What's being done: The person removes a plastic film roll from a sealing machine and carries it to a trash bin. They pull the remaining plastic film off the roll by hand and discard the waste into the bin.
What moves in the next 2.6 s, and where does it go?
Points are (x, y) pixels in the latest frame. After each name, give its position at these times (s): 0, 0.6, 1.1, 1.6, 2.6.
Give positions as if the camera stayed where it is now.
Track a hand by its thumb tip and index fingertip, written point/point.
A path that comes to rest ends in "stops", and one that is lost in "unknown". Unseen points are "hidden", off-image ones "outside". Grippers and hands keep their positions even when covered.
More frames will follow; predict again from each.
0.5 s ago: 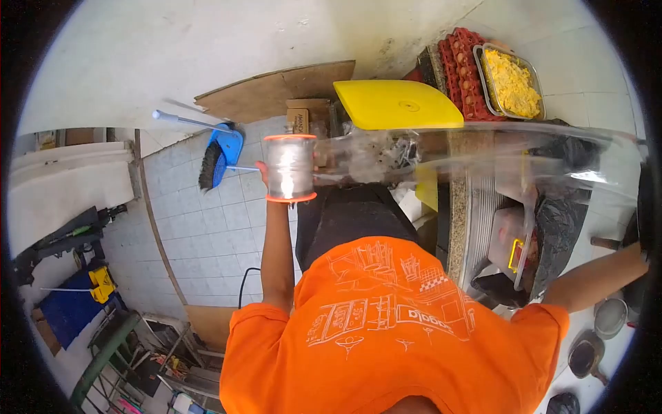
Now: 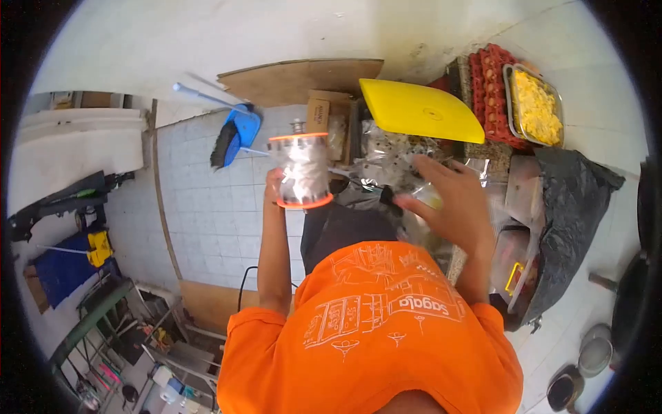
plastic film roll with orange end discs: (302, 171) (327, 174) (339, 188) (330, 195) (306, 188)
clear plastic film strip: (398, 181) (387, 163) (391, 171) (380, 187) (420, 186)
left hand: (267, 164)/(294, 154) (277, 161)/(310, 161) (320, 196)/(333, 166) (285, 173)/(334, 161) (279, 180)/(304, 170)
right hand: (404, 205)/(419, 146) (343, 172)/(346, 160) (352, 190)/(344, 160) (381, 197)/(386, 186) (499, 241)/(505, 196)

